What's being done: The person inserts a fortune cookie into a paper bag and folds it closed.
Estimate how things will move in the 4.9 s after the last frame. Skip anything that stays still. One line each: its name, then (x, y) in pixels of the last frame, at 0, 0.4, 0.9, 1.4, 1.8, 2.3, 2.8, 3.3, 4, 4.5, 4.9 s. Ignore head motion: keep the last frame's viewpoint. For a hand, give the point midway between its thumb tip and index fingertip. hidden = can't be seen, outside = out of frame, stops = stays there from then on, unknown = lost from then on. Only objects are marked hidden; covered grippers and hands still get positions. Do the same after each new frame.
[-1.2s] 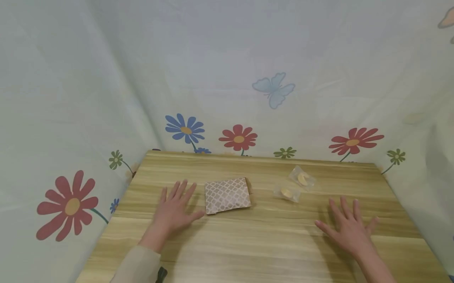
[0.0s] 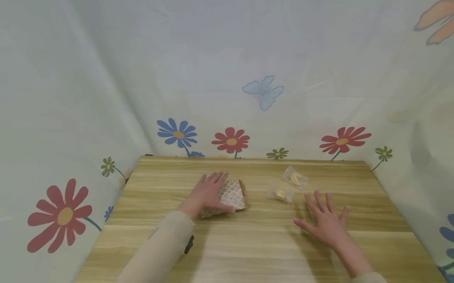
patterned paper bag: (227, 197) (229, 195) (230, 195) (233, 199) (233, 201) (232, 200) (234, 201) (239, 202) stops
wrapped fortune cookie: (280, 193) (280, 193) (280, 193) (280, 193) (278, 193) (274, 195) (273, 200) (272, 190) (264, 195) stops
left hand: (226, 190) (228, 193) (228, 194) (231, 197) (232, 199) (231, 199) (234, 199) (238, 199) (240, 198) stops
right hand: (294, 205) (289, 206) (285, 201) (280, 185) (276, 185) (271, 192) (270, 201) (270, 193) (260, 197) stops

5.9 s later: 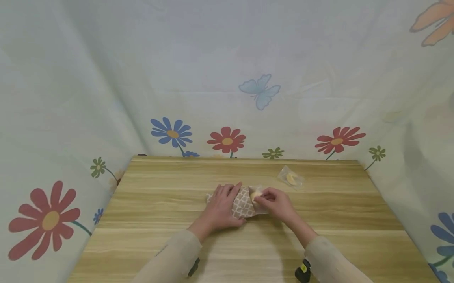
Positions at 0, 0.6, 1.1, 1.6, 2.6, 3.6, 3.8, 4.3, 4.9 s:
right hand: (252, 197) (252, 195) (254, 192) (253, 192) (254, 191) (256, 194) (261, 190) (285, 172) (289, 169)

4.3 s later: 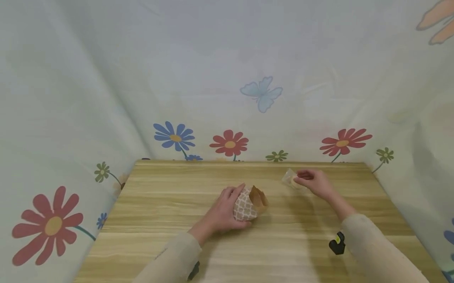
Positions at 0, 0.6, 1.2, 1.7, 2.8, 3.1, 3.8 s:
wrapped fortune cookie: (293, 180) (294, 181) (294, 180) (293, 181) (284, 183) (278, 184) (267, 196)
right hand: (289, 175) (293, 172) (290, 174) (289, 178) (278, 178) (273, 180) (262, 191)

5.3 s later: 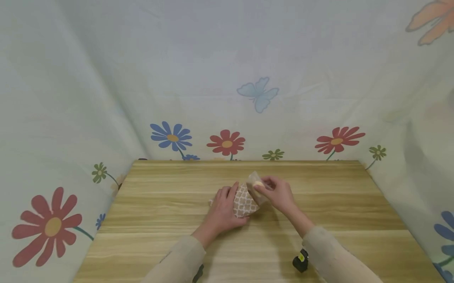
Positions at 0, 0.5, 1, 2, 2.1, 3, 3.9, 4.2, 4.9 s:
patterned paper bag: (242, 202) (241, 202) (242, 201) (245, 201) (244, 201) (246, 201) (249, 208) stops
left hand: (239, 199) (239, 198) (239, 197) (242, 196) (242, 196) (239, 188) (241, 185) (239, 185) (236, 185)

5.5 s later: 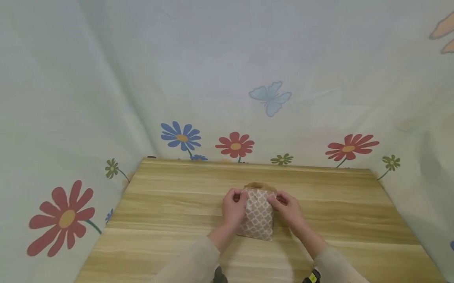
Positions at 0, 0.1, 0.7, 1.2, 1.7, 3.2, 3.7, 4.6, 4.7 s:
patterned paper bag: (257, 213) (257, 213) (259, 218) (258, 218) (257, 218) (257, 221) stops

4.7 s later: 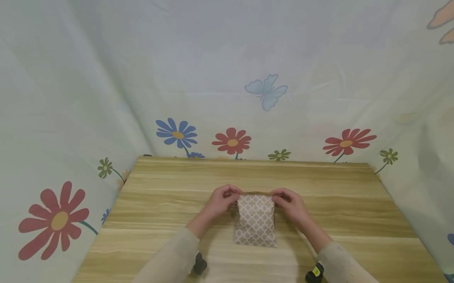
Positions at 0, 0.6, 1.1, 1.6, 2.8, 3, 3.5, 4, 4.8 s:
left hand: (236, 193) (238, 195) (238, 196) (240, 196) (243, 196) (243, 196) (249, 200) (244, 201) (243, 201)
right hand: (267, 194) (266, 194) (267, 196) (254, 194) (258, 197) (261, 199) (262, 200) (263, 201) (262, 204)

